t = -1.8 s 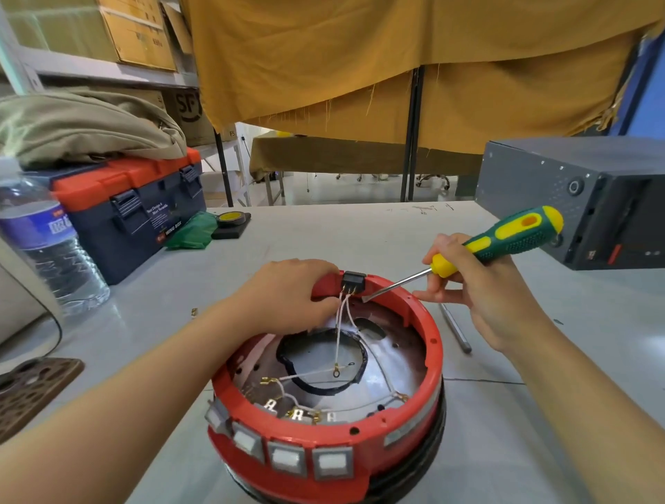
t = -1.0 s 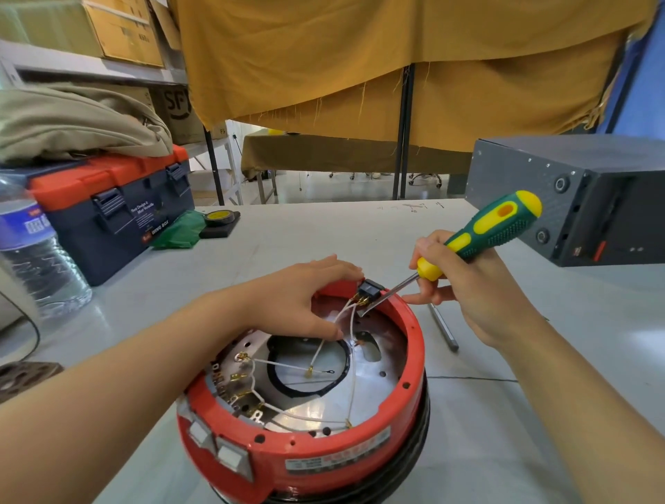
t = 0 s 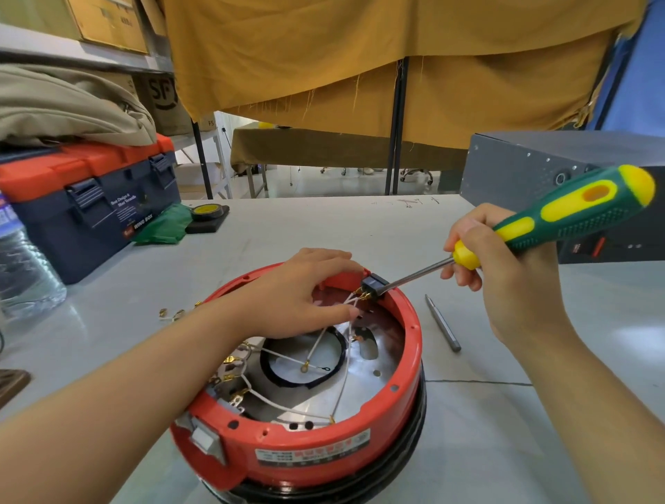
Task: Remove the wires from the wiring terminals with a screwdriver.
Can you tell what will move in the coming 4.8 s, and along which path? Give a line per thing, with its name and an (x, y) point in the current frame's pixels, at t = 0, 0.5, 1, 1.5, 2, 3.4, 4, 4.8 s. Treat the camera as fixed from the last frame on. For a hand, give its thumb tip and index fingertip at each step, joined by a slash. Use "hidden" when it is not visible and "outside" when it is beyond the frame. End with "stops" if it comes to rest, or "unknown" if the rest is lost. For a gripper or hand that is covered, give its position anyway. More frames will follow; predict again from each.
green and yellow screwdriver: (507, 233) (499, 239) (498, 241) (479, 253) (476, 247) (483, 241) (474, 244) (492, 226)
left hand: (359, 307)/(371, 261) (353, 306)/(349, 301) stops
right hand: (461, 224)/(454, 250) (456, 230)/(446, 256) (455, 229)/(446, 256) (440, 238)/(437, 263) (436, 233)/(434, 259) (442, 228)/(444, 256) (434, 230)/(438, 261) (449, 221)/(445, 252)

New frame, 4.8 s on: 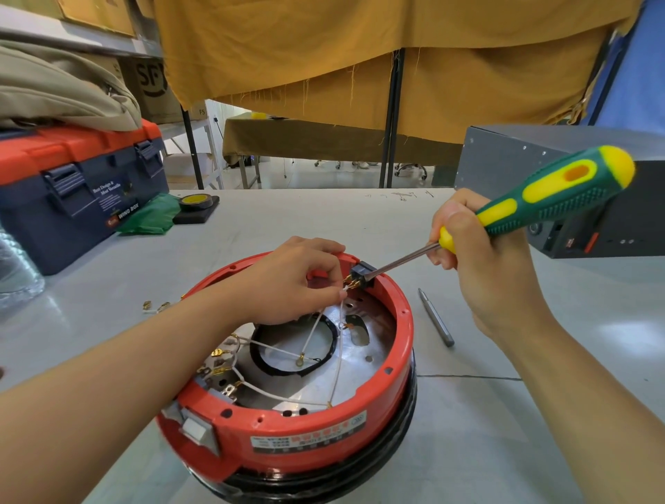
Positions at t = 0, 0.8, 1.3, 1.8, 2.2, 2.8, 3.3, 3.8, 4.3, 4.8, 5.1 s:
green and yellow screwdriver: (490, 216) (447, 236) (524, 215) (514, 216) (492, 223) (501, 220) (507, 219) (503, 220) (505, 220) (512, 219) (512, 218)
short white wire with ring terminal: (316, 323) (314, 326) (319, 319) (315, 318) (320, 329) (305, 315) (282, 315) (282, 315) (282, 315) (285, 322) (294, 320)
long branched white wire with brass terminals: (288, 400) (288, 400) (288, 400) (288, 400) (280, 402) (276, 383) (248, 358) (224, 351) (263, 386) (254, 424) (254, 424)
left hand: (348, 292)/(341, 299) (348, 293)/(339, 301) (341, 273)/(330, 287) (316, 287)/(324, 277) (290, 347)/(291, 346) (282, 297)/(288, 308) (249, 265)/(256, 273) (232, 251)/(238, 263) (278, 318)/(282, 326) (282, 322)/(282, 325) (302, 309)/(302, 307)
right hand: (446, 211)/(441, 243) (417, 233)/(417, 256) (480, 201)/(466, 234) (472, 200)/(458, 236) (453, 207)/(438, 245) (460, 205)/(451, 241) (466, 203)/(454, 242) (461, 204)/(446, 242) (464, 203)/(451, 238) (474, 202)/(456, 233) (473, 201)/(458, 234)

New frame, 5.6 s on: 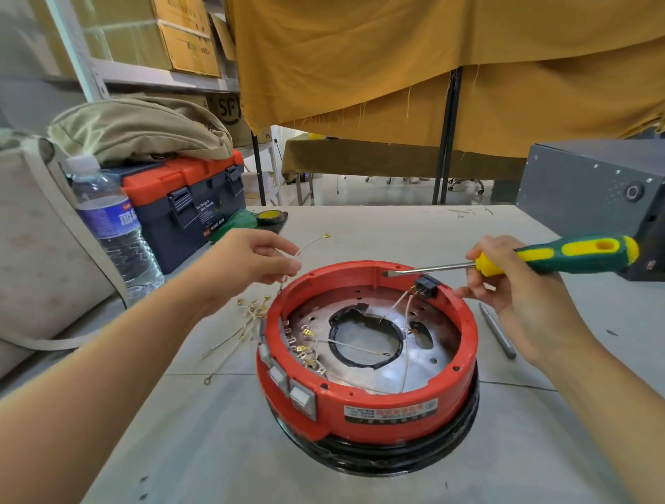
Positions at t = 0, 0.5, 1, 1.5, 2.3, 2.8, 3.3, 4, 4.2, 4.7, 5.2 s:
green and yellow screwdriver: (525, 257) (511, 264) (522, 260) (561, 243) (544, 226) (470, 215) (454, 214) (501, 212) (458, 217) (465, 197) (530, 205)
short white wire with ring terminal: (298, 253) (231, 318) hidden hidden hidden hidden hidden hidden hidden hidden hidden
left hand: (299, 267)/(300, 256) (246, 321)/(250, 312) (282, 270)/(285, 273) (395, 293)/(394, 253) (410, 306)/(415, 281) (407, 307)/(407, 304) (408, 310)/(403, 311) (406, 319)/(400, 323) (410, 321)/(395, 322) (411, 317)/(401, 321) (412, 318)/(396, 323)
right hand: (476, 240)/(471, 260) (469, 253)/(478, 275) (474, 241)/(479, 268) (510, 228)/(516, 252) (490, 224)/(507, 249) (431, 221)/(459, 238) (416, 223)/(448, 238) (453, 221)/(474, 240) (417, 224)/(450, 241) (423, 213)/(452, 226) (477, 221)/(502, 235)

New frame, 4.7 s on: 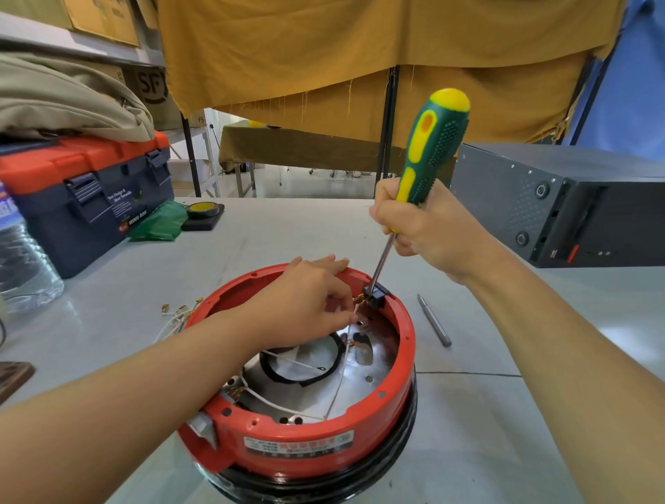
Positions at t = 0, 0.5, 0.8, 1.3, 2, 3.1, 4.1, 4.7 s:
green and yellow screwdriver: (407, 191) (466, 200) (449, 193) (414, 210) (413, 209) (421, 200) (455, 212) (462, 209)
right hand: (366, 208)/(396, 221) (419, 216)/(441, 230) (404, 203)/(423, 224) (376, 216)/(397, 239) (373, 217)/(399, 237) (380, 215)/(401, 234) (409, 227)/(426, 242) (417, 225)/(431, 242)

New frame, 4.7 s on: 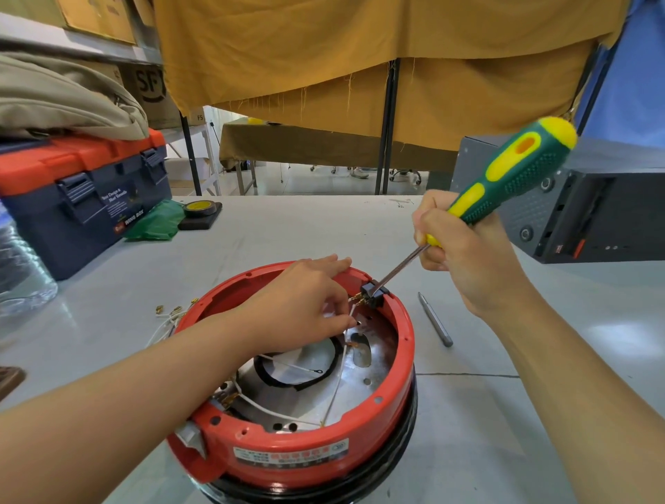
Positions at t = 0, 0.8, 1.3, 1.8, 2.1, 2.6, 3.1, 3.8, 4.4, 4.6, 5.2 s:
green and yellow screwdriver: (462, 205) (366, 199) (424, 220) (452, 197) (428, 217) (428, 239) (460, 222) (484, 223) (500, 235) (493, 236) (501, 235)
long branched white wire with brass terminals: (279, 416) (279, 416) (279, 416) (279, 416) (279, 416) (279, 416) (279, 416) (280, 421) (348, 377) (342, 375) (328, 327)
left hand: (357, 319)/(342, 327) (357, 321)/(341, 327) (358, 319)/(342, 324) (359, 320)/(347, 325) (358, 321)/(341, 326) (361, 320)/(343, 327) (360, 320)/(343, 326) (360, 322)/(347, 328) (356, 315)/(343, 327) (347, 322)/(333, 330) (309, 227)/(303, 240)
right hand: (415, 222)/(430, 239) (336, 218)/(367, 229) (389, 237)/(405, 255) (406, 213)/(420, 234) (384, 220)/(408, 247) (383, 233)/(407, 259) (407, 226)/(436, 252) (430, 231)/(445, 251) (451, 218)/(456, 247) (446, 220)/(450, 252) (452, 217)/(452, 249)

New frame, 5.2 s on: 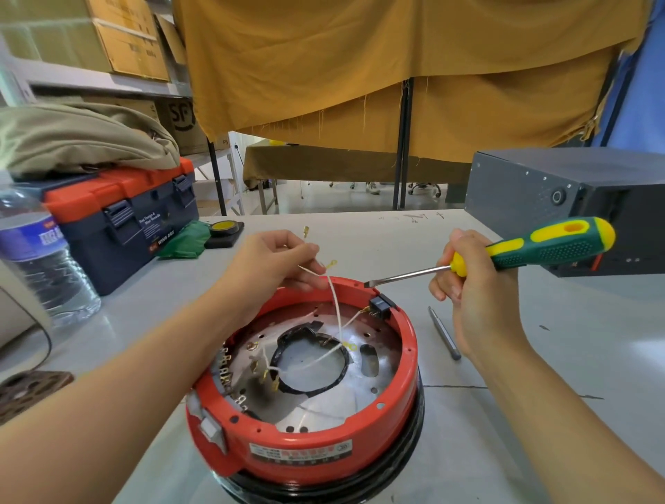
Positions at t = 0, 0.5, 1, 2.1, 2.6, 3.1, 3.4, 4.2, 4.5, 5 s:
green and yellow screwdriver: (496, 251) (494, 253) (493, 257) (454, 271) (455, 270) (468, 261) (468, 260) (483, 232) (436, 192) (444, 218)
long branched white wire with brass terminals: (335, 338) (287, 291) (125, 297) (152, 340) (123, 374) (158, 342) stops
left hand: (318, 245)/(313, 258) (265, 195)/(266, 204) (164, 194)/(174, 192) (207, 320)/(215, 307) (178, 321)/(182, 308) (203, 341)/(191, 306) (269, 276)/(269, 253) (360, 311)/(357, 316) (365, 313)/(362, 319) (364, 313)/(366, 317)
right hand: (450, 235)/(450, 265) (448, 239)/(447, 267) (450, 238)/(446, 268) (440, 238)/(433, 270) (441, 236)/(434, 269) (429, 243)/(422, 275) (427, 246)/(425, 274) (437, 225)/(439, 257) (393, 197)/(408, 232) (406, 225)/(419, 254)

